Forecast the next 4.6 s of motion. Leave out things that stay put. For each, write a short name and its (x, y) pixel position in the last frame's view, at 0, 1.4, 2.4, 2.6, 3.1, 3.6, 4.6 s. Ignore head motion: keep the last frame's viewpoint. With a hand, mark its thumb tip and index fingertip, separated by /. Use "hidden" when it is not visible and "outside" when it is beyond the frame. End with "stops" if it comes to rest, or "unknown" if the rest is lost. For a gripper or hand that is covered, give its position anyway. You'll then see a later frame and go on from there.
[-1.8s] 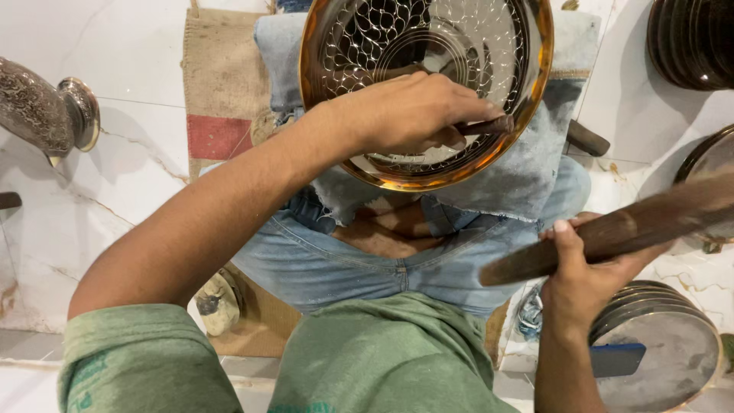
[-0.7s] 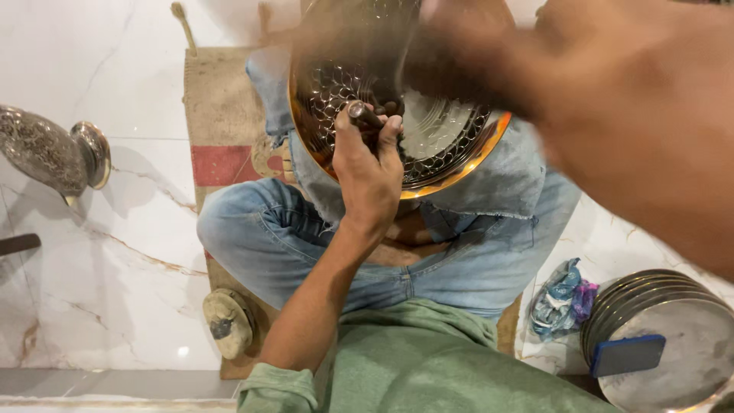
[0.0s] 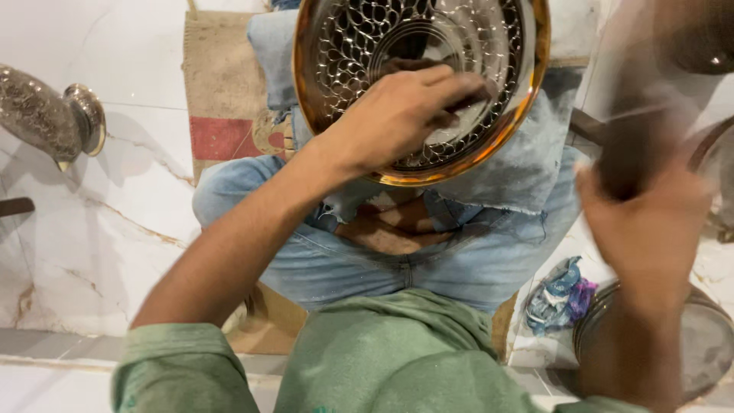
engraved gold-rimmed metal plate: (422, 60) (422, 60) (422, 60) (422, 60) (422, 60) (409, 64) outside
small metal chisel: (464, 100) (424, 79) (453, 74) (435, 71) (260, 109) (295, 94) (201, 163)
flat wooden mallet stick: (637, 120) (543, 74) (634, 98) (567, 117) (504, 216) (511, 230) (511, 230)
left hand: (455, 122)/(483, 86) (425, 96)/(425, 59) (441, 103)/(467, 61) (437, 97)/(446, 56) (279, 115)/(285, 105) (310, 97)/(304, 94) (206, 145)/(196, 134)
right hand: (581, 170)/(637, 117) (637, 145)/(601, 51) (598, 137)/(702, 74) (590, 150)/(621, 96) (469, 229)/(524, 194) (419, 201)/(418, 174) outside

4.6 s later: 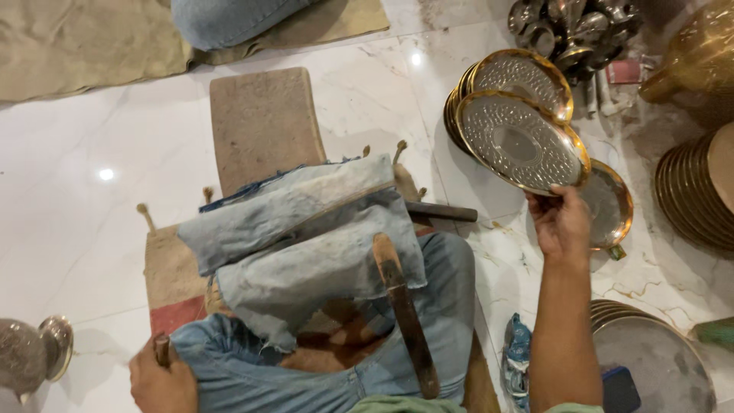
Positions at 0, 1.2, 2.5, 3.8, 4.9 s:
engraved gold-rimmed metal plate: (522, 143) (521, 101) stops
smooth gold-rimmed metal plate: (604, 204) (584, 205) (306, 222) (327, 207) (335, 212)
small metal chisel: (162, 350) hidden (207, 269) (246, 228) (255, 230)
blue and purple patterned rag: (516, 358) (516, 358) (516, 358) (272, 182) (295, 289)
left hand: (166, 331)/(157, 324) (137, 306)/(124, 300) (215, 245)/(221, 233) (243, 206)/(249, 204) (255, 220)/(255, 213)
right hand: (553, 174)/(544, 170) (568, 213)/(540, 213) (433, 273)/(433, 247) (273, 178)/(266, 134) (319, 307)/(296, 278)

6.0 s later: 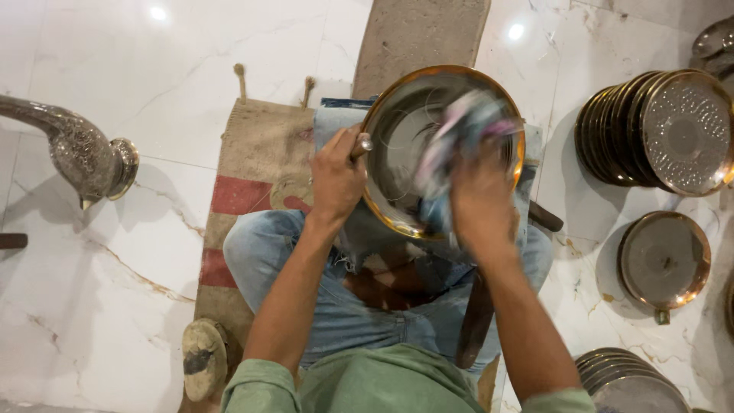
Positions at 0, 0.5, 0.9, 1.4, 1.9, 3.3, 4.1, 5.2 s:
small metal chisel: (360, 147) (359, 146) (347, 146) (289, 153) (339, 138) (403, 182) (439, 187) (466, 203)
flat wooden mallet stick: (477, 315) (477, 315) (477, 315) (477, 315) (481, 282) (535, 159) (542, 204) (530, 233)
blue and purple patterned rag: (459, 149) (476, 147) (456, 208) (557, 331) (557, 317) stops
left hand: (367, 132)/(369, 114) (366, 129)/(367, 114) (355, 127)/(356, 115) (308, 135)/(305, 140) (334, 158)/(348, 126) (415, 197)/(407, 174) (419, 205)/(456, 179) (439, 206)/(477, 193)
right hand: (447, 158)/(451, 125) (463, 167)/(468, 125) (438, 230)/(432, 197) (555, 313)/(557, 291) (441, 321)/(489, 284) (547, 224)/(532, 154) (551, 256)/(561, 199) (514, 275)/(571, 239)

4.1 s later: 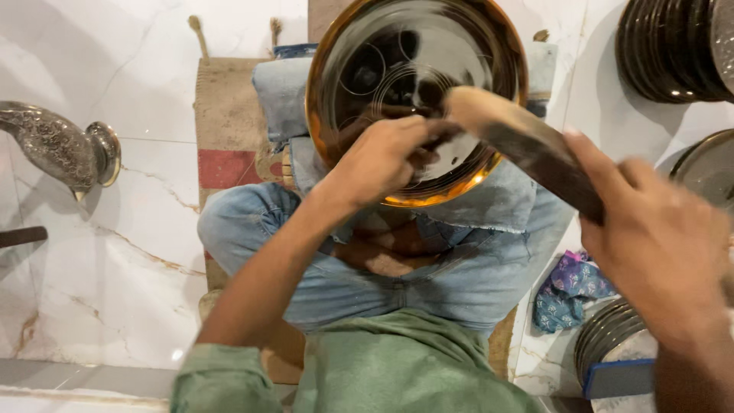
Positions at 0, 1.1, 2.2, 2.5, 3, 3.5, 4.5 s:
small metal chisel: (436, 135) (469, 151) (371, 148) (364, 150) (384, 141) (457, 138) (456, 142)
flat wooden mallet stick: (545, 157) (524, 182) (454, 88) (423, 68) (445, 93) (609, 132) (581, 143)
left hand: (414, 159)/(455, 124) (438, 157)/(481, 137) (400, 145)/(370, 136) (395, 144)/(369, 138) (405, 140)/(392, 132) (449, 156)/(462, 126) (443, 163)/(466, 123)
right hand: (573, 204)/(586, 136) (531, 226)/(600, 182) (561, 133)/(472, 64) (510, 113)/(422, 40) (530, 138)/(470, 48) (575, 183)/(645, 119) (545, 203)/(604, 143)

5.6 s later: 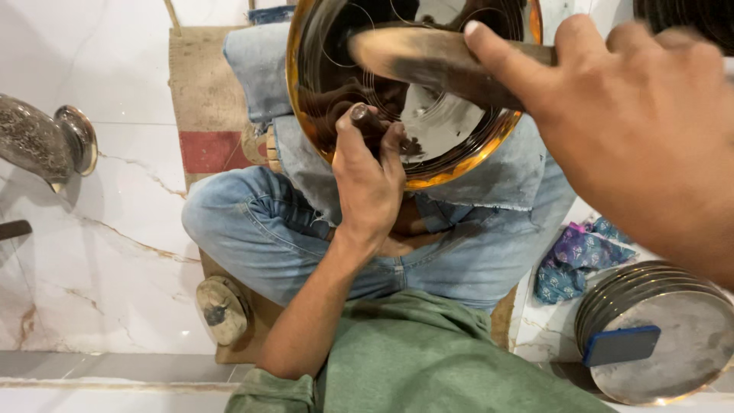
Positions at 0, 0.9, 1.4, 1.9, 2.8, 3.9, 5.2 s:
small metal chisel: (369, 120) (431, 104) (471, 151) (466, 118) (394, 99) (361, 126) (476, 145)
flat wooden mallet stick: (470, 67) (554, 91) (545, 205) (574, 187) (516, 66) (439, 36) (607, 208)
left hand: (396, 127)/(369, 111) (433, 130)/(436, 88) (445, 165)/(480, 140) (436, 135)/(481, 104) (407, 120)/(398, 81) (390, 122)/(366, 113) (453, 156)/(486, 134)
right hand: (567, 88)/(477, 22) (600, 154)/(601, 67) (517, 221)/(581, 198) (524, 219)/(597, 184) (559, 108)/(559, 34) (529, 90)/outside (520, 221)/(568, 203)

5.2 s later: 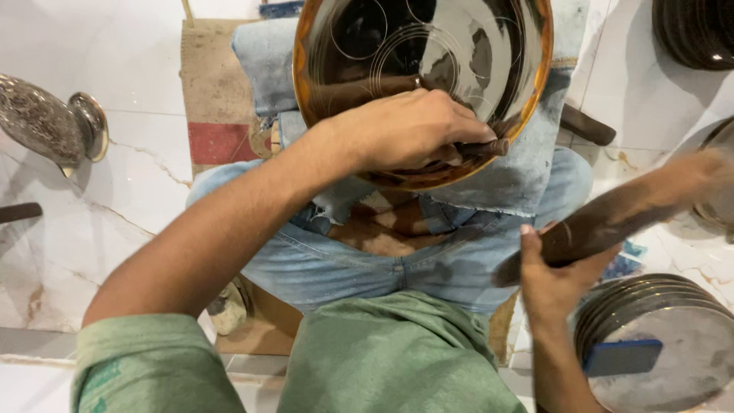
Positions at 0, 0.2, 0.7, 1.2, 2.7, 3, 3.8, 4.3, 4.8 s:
small metal chisel: (482, 148) (477, 154) (366, 118) (216, 94) (240, 57) (416, 72) (470, 89) (476, 102) (486, 97)
flat wooden mallet stick: (614, 218) (594, 229) (511, 124) (630, 88) (680, 200) (667, 195) (611, 139) (651, 116) (565, 212)
left hand: (458, 159)/(493, 138) (453, 166)/(495, 150) (397, 102)/(378, 89) (229, 80)/(228, 75) (257, 56)/(229, 21) (441, 90)/(432, 53) (455, 111)/(484, 76) (450, 124)/(490, 91) (466, 118)/(507, 95)
right hand: (524, 227)/(574, 211) (521, 235)/(577, 223) (459, 162)/(523, 118) (544, 122)/(608, 73) (620, 155)/(667, 148) (568, 218)/(682, 193) (571, 178)/(609, 99) (565, 179)/(604, 131) (509, 229)/(583, 195)

